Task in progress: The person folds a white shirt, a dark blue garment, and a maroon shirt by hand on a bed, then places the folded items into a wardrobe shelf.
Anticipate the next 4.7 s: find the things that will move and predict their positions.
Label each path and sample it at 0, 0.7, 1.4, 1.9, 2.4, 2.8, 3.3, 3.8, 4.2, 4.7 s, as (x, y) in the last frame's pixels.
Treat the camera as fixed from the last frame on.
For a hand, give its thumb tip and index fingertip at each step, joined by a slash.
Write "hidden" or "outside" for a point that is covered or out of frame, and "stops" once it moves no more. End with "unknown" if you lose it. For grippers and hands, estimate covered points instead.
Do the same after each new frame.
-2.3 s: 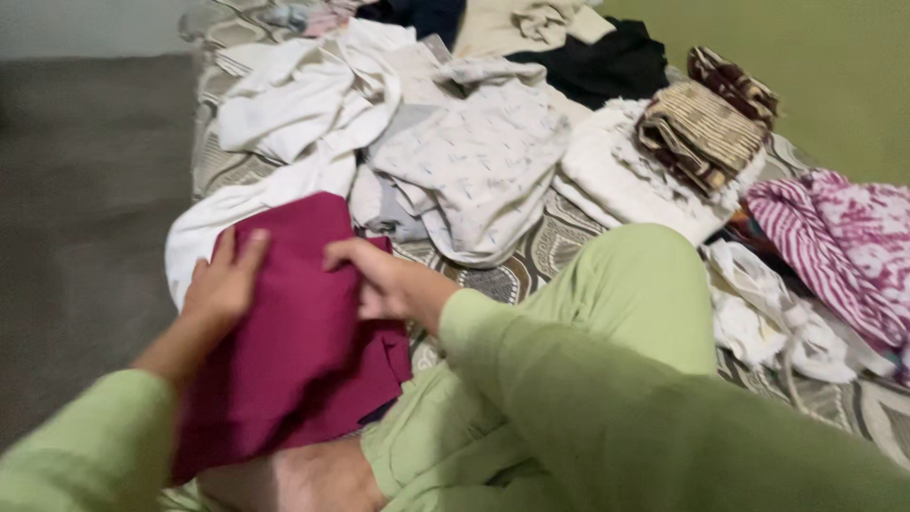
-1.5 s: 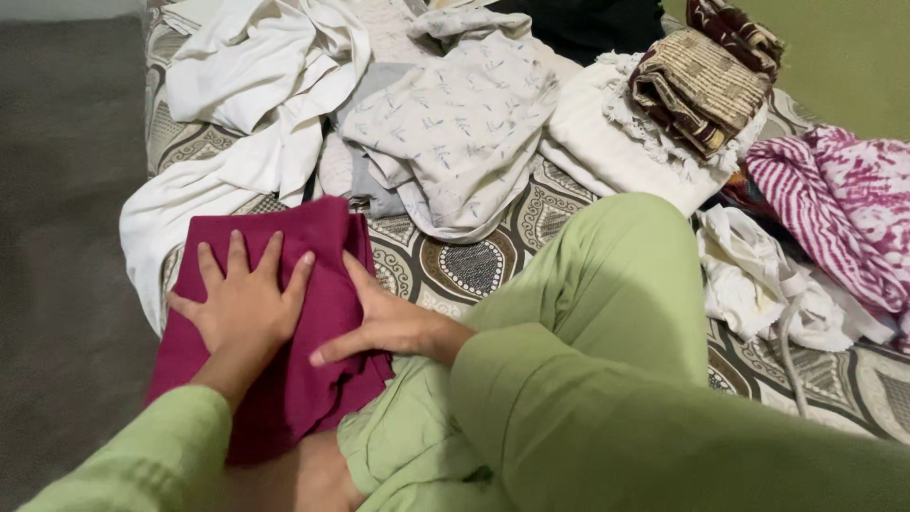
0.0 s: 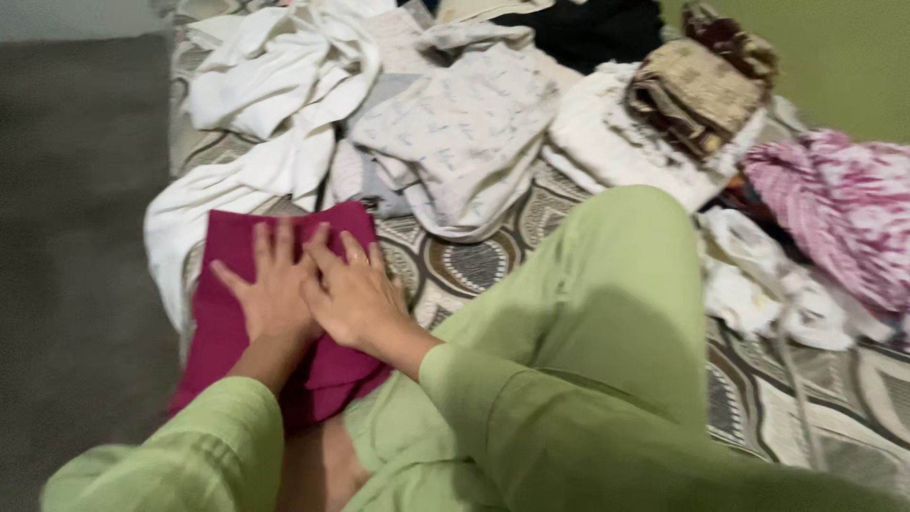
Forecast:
maroon shirt: (284, 316) (301, 333) (677, 239) (658, 331) (717, 313) stops
white shirt with blue leaf print: (458, 131) (458, 131) (458, 131) (458, 131) (458, 131) (471, 106) (466, 105) (443, 101) (462, 108) (399, 60)
left hand: (330, 274)/(313, 224) (259, 282)/(198, 279) (721, 160)/(700, 119) (657, 316)/(681, 268) (615, 151)/(600, 145) (389, 146)/(352, 155) (404, 135)/(371, 126) (367, 131)/(350, 112) (389, 149)/(369, 129) (329, 31)/(307, 43)
right hand: (312, 280)/(315, 240) (349, 294)/(367, 229) (801, 210)/(794, 181) (743, 326)/(803, 274) (599, 158)/(605, 138) (438, 177)/(440, 124) (416, 179)/(420, 129) (392, 148)/(382, 125) (427, 179)/(413, 121) (445, 22)/(448, 27)

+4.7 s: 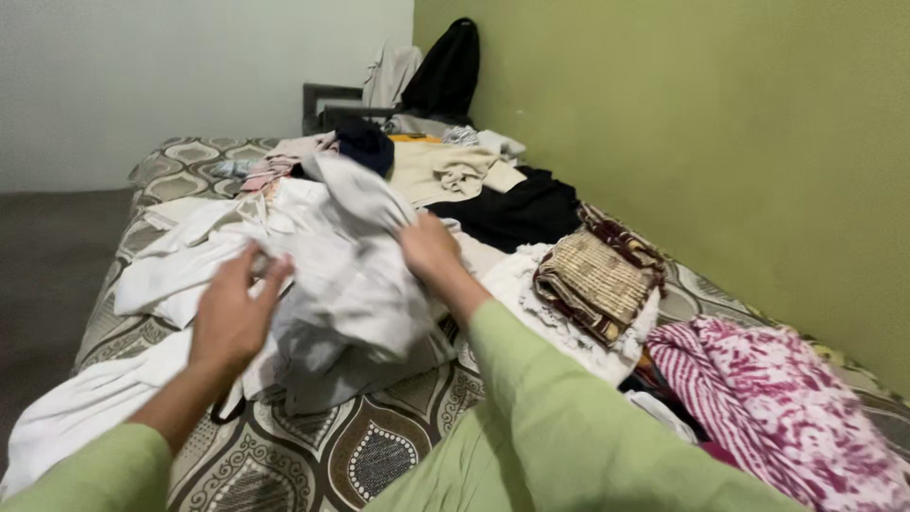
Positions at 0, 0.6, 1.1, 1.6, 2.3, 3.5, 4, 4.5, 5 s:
white shirt with blue leaf print: (355, 270) (74, 201) (265, 355) (320, 335) (312, 309) outside outside outside outside
left hand: (283, 261)/(267, 260) outside (255, 350)/(235, 317) (139, 391)/(99, 415) (262, 346)/(241, 289) outside outside outside outside
right hand: (404, 229)/(409, 228) (177, 119)/(133, 119) (466, 256)/(461, 248) (235, 431)/(220, 379) (302, 307)/(271, 309) outside outside outside outside

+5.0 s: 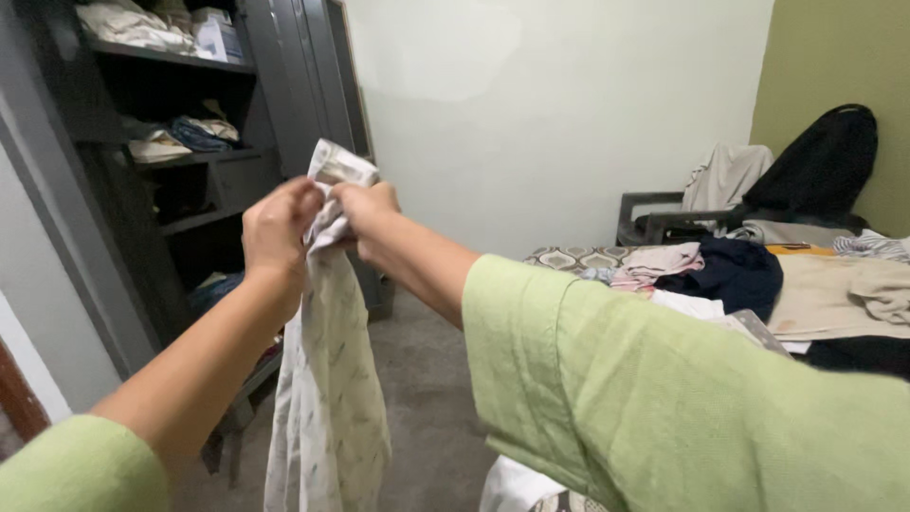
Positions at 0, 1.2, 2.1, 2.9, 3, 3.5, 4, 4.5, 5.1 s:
white shirt with blue leaf print: (330, 363) outside outside outside outside outside outside (661, 426) outside
left hand: (300, 190)/(306, 186) (591, 366)/(625, 388) (521, 462)/(512, 465) (531, 457)/(516, 420) (537, 477)/(527, 431) (550, 492)/(532, 451) outside/(530, 488) (609, 399)/(561, 372) (482, 451)/(521, 480)
right hand: (323, 190)/(319, 196) (717, 280)/(699, 297) (532, 486)/(518, 482) (538, 447)/(530, 416) (545, 466)/(540, 424) (573, 483)/(560, 439) outside (722, 304)/(697, 306) (544, 443)/(529, 433)

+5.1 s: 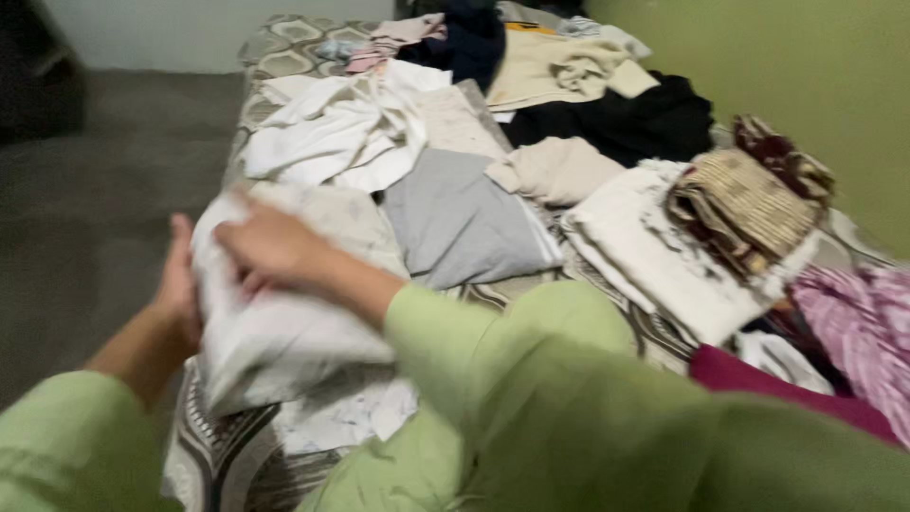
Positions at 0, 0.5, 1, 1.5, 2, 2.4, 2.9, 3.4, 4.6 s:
white shirt with blue leaf print: (299, 313) (293, 322) (299, 343) (283, 338) (341, 305) (684, 276) outside outside outside
grey garment with white stripes: (462, 220) (462, 220) (462, 220) (462, 220) (462, 220) (462, 220) (462, 220) (462, 220) (514, 223)
left hand: (190, 231)/(255, 254) (175, 231)/(121, 210) (266, 269)/(256, 250) (248, 268)/(185, 248) (260, 264)/(230, 305) (661, 228)/(658, 257) (849, 494)/(767, 460) (764, 261)/(743, 223) (442, 253)/(416, 260)
right hand: (237, 209)/(231, 205) (280, 268)/(296, 228) (275, 267)/(292, 240) (292, 280)/(298, 241) (407, 239)/(379, 255) (868, 200)/(791, 197) outside (874, 339)/(895, 313) (504, 306)/(494, 242)

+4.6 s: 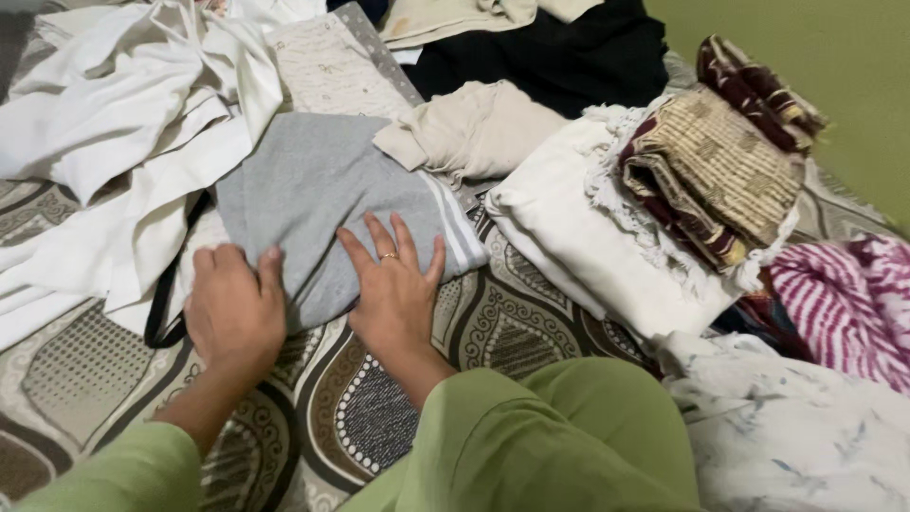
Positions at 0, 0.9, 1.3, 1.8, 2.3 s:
grey garment with white stripes: (334, 206) (385, 197) (119, 34) (231, 301) (240, 298)
left hand: (272, 248)/(239, 259) (55, 76)/(142, 128) outside/(57, 102) outside (14, 307)/(1, 320)
right hand: (365, 312)/(342, 230) (434, 175)/(427, 193) outside (282, 230)/(280, 242) outside/(44, 372)

